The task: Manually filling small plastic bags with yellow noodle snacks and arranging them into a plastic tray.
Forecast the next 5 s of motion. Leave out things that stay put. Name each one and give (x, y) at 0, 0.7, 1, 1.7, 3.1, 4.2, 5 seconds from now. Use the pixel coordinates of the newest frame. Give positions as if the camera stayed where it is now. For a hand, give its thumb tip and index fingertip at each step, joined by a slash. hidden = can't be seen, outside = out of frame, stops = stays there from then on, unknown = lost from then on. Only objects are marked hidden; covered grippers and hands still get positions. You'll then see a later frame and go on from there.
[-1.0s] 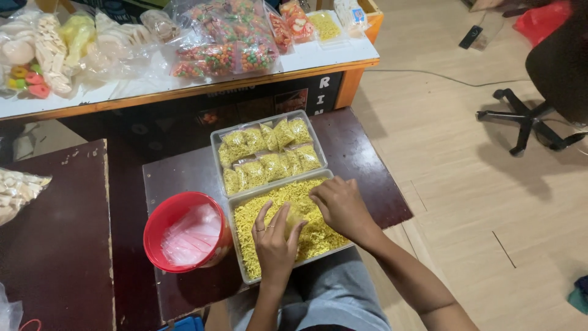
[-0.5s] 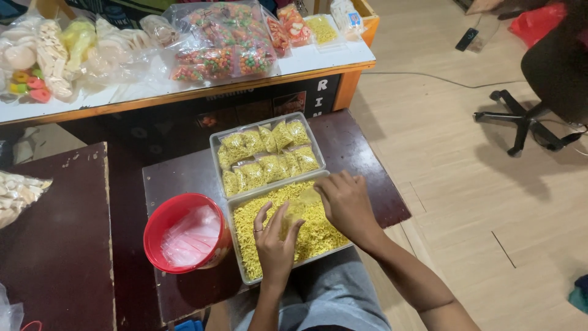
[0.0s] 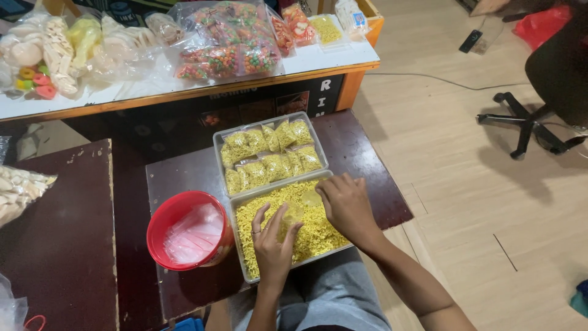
small clear plastic bag of yellow noodles: (289, 219) (273, 228) (275, 227) (289, 221) (281, 226) (292, 221) (287, 218)
left hand: (301, 227)/(285, 206) (287, 236)/(274, 213) (290, 235)/(275, 213) (303, 226)/(289, 205) (293, 234)/(281, 211) (306, 226)/(293, 204) (296, 228)/(282, 206)
right hand: (319, 193)/(316, 189) (335, 197)/(318, 191) (308, 205)/(308, 213) (311, 199)/(311, 200) (308, 207)/(309, 213) (313, 199)/(313, 199) (312, 201)/(309, 197)

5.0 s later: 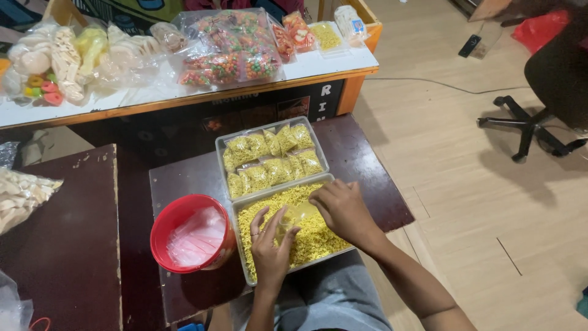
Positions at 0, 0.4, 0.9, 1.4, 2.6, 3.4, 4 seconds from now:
small clear plastic bag of yellow noodles: (288, 221) (275, 225) (280, 229) (282, 228) (280, 222) (276, 230) (277, 229)
left hand: (297, 231)/(283, 209) (288, 235)/(270, 212) (295, 235)/(280, 212) (295, 235)/(280, 213) (285, 230)/(275, 212) (288, 241)/(274, 218) (293, 237)/(278, 216)
right hand: (312, 203)/(310, 199) (323, 202)/(313, 198) (303, 214)/(306, 220) (308, 211)/(308, 217) (321, 196)/(315, 194) (299, 204)/(299, 208) (303, 208)/(302, 211)

